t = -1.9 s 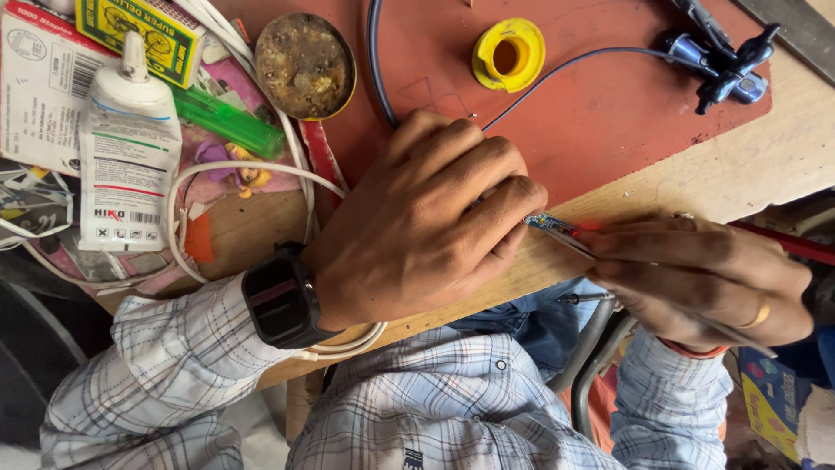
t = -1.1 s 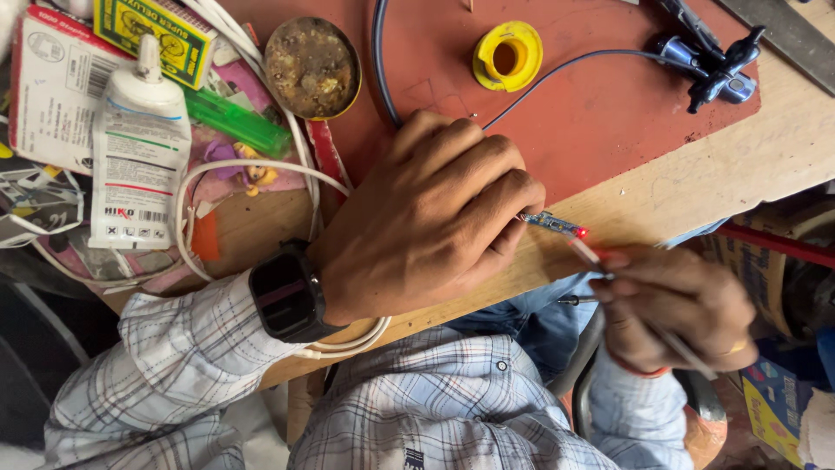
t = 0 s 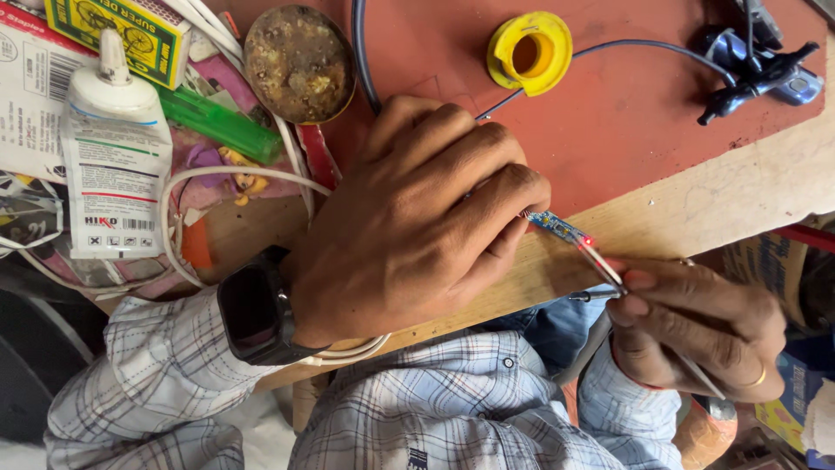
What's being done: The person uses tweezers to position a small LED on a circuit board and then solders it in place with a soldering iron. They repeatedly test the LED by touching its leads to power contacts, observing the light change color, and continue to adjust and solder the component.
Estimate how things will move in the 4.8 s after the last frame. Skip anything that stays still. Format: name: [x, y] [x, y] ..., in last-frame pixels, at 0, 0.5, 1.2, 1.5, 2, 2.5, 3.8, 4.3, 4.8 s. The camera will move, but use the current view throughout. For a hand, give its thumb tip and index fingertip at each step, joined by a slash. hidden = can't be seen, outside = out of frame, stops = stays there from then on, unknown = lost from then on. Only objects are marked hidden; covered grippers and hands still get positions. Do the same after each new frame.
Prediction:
small blue circuit board with LED: [558, 227] [558, 230] [548, 250] [559, 244] [563, 240] [561, 239] [570, 238] [566, 231] [564, 230]
metal tweezers: [647, 317] [622, 321] [598, 311] [606, 308] [611, 303] [615, 305] [621, 302] [623, 297] [627, 294]
left hand: [526, 222]/[528, 196] [524, 220]/[531, 191] [512, 241]/[519, 218] [519, 234]/[527, 207] [525, 227]/[532, 200] [530, 230]/[533, 202] [531, 230]/[535, 195] stops
right hand: [614, 294]/[655, 299] [591, 307]/[622, 308] [573, 299]/[601, 306] [583, 285]/[609, 297] [586, 284]/[612, 289] [591, 280]/[616, 291] [596, 276]/[625, 286] stops

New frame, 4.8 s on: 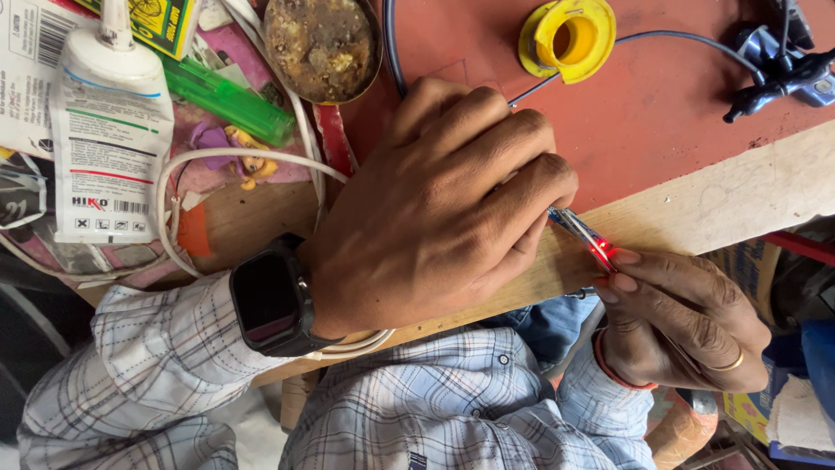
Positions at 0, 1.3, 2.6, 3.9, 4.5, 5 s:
metal tweezers: [631, 292] [662, 295] [628, 296] stops
right hand: [596, 272]/[631, 278] [641, 283]/[667, 293] [595, 274]/[631, 281] [605, 273]/[636, 279] [600, 271]/[634, 275] [599, 266]/[634, 271]

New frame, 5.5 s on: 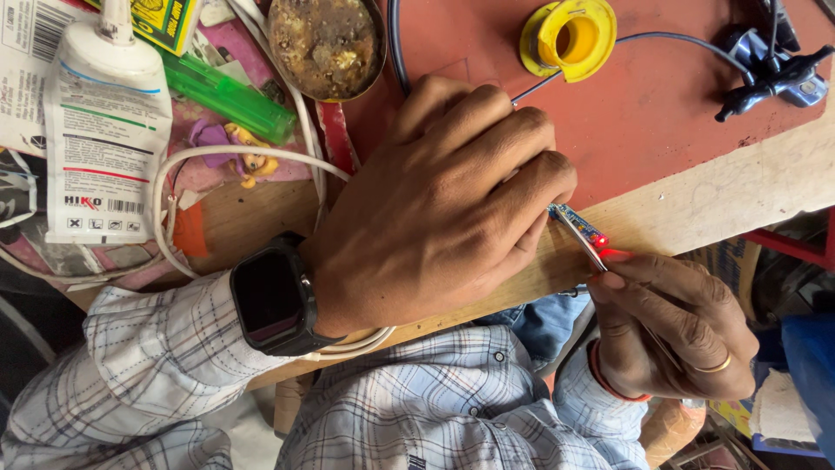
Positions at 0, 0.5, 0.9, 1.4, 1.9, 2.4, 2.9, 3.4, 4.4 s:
small blue circuit board with LED: [579, 225] [577, 226] [576, 225] [568, 212] [570, 185] [577, 191] [579, 193] [544, 194] [576, 182]
metal tweezers: [622, 291] [618, 290] [617, 289] [678, 290] [690, 168] [683, 145] stops
left hand: [546, 213]/[547, 182] [542, 218]/[545, 185] [539, 217]/[546, 181] [535, 208]/[540, 180] [535, 203]/[529, 169] [537, 184]/[533, 165] [518, 176]/[564, 147] [478, 178]/[502, 180] [529, 196]/[552, 159]
right hand: [586, 269]/[623, 273] [582, 272]/[620, 277] [584, 271]/[618, 275] [676, 275]/[687, 275] [658, 170]/[681, 152] [656, 141]/[665, 128] [670, 206]/[709, 193] [805, 298]/[823, 294] [577, 195]/[606, 164]

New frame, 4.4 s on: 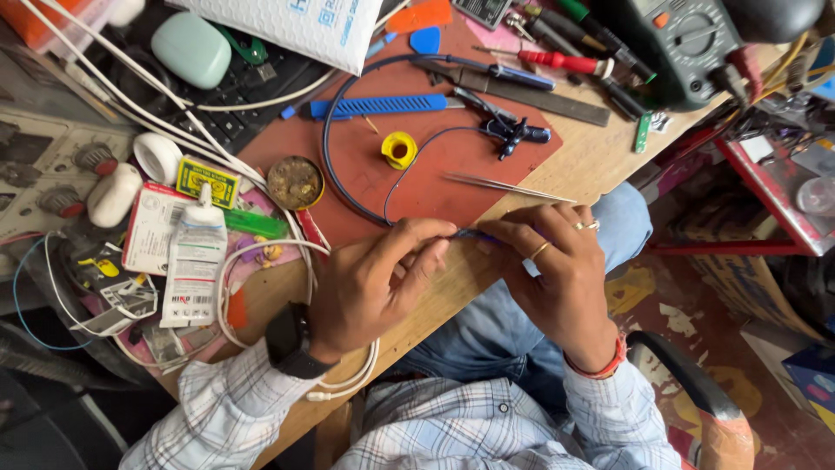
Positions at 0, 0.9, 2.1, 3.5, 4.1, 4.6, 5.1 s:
small blue circuit board with LED: [472, 234] [448, 229] [449, 241] [451, 243] [450, 239] [460, 239] [474, 239]
metal tweezers: [511, 188] [511, 188] [505, 295] [530, 286] [462, 174] [470, 190] [470, 190]
left hand: [442, 249]/[446, 223] [455, 249]/[446, 209] [453, 264]/[444, 212] [457, 266]/[445, 214] [454, 265]/[443, 215] [464, 263]/[457, 210] [482, 257]/[475, 209]
right hand: [486, 244]/[487, 218] [558, 198]/[564, 184] [496, 287]/[514, 286] [522, 282]/[544, 276] [493, 202]/[479, 174] unknown

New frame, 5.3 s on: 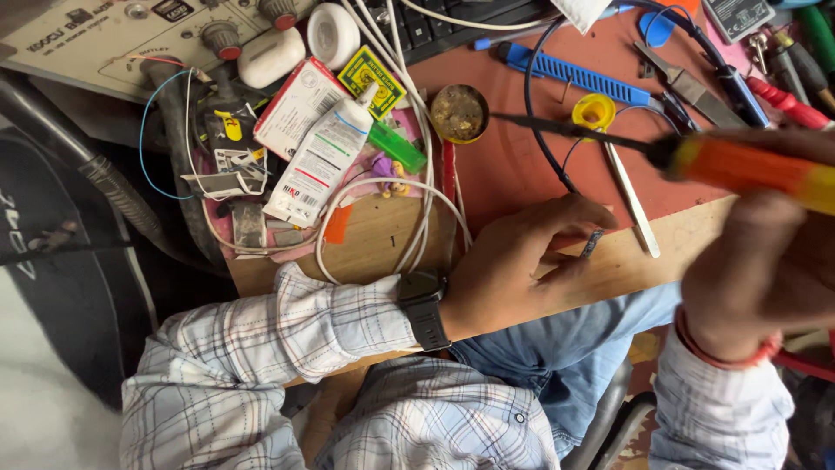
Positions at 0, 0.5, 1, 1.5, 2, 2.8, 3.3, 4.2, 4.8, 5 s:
small blue circuit board with LED: [591, 244] [599, 245] [597, 231] [569, 215] [565, 219] stops
soldering iron with orange and yellow handle: [698, 157] [646, 119] [720, 244] [769, 327] [721, 348] [715, 339] [724, 348] [711, 343] stops
left hand: [586, 263]/[608, 223] [591, 264]/[619, 222] [589, 255]/[603, 208] [562, 244]/[567, 189] [559, 242]/[566, 196] stops
right hand: [718, 183]/[773, 150] [650, 134]/[707, 99] outside [802, 396]/[797, 350] [777, 412]/[776, 368] [798, 412]/[775, 357] [790, 406]/[774, 366] [788, 424]/[790, 369] [794, 416]/[758, 356] [800, 410]/[751, 350]

